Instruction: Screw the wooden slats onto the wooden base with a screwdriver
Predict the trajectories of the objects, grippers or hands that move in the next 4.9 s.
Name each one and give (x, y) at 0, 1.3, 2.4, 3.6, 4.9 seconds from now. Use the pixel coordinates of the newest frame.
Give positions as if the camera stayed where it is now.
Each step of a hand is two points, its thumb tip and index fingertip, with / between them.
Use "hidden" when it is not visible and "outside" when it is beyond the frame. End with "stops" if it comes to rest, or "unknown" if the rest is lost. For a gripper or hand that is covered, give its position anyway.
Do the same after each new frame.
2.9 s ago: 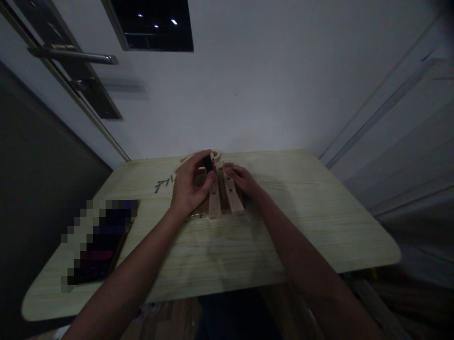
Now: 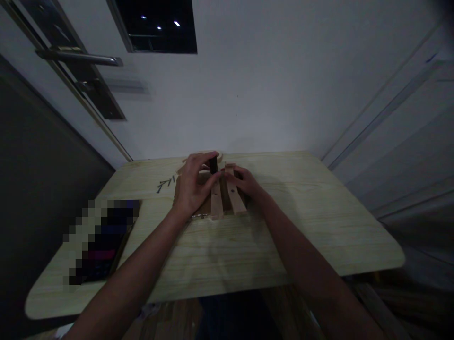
left hand: (220, 174)/(215, 154) (220, 175)/(215, 154) (218, 173)/(213, 151) (221, 175)/(215, 154) (218, 175)/(208, 148)

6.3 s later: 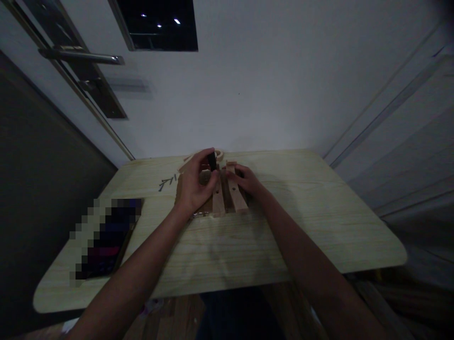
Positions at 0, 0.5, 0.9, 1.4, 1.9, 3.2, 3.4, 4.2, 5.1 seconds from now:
left hand: (219, 172)/(211, 150) (222, 171)/(213, 149) (223, 173)/(218, 151) (221, 172)/(215, 148) (222, 172)/(220, 153) (219, 173)/(213, 148) stops

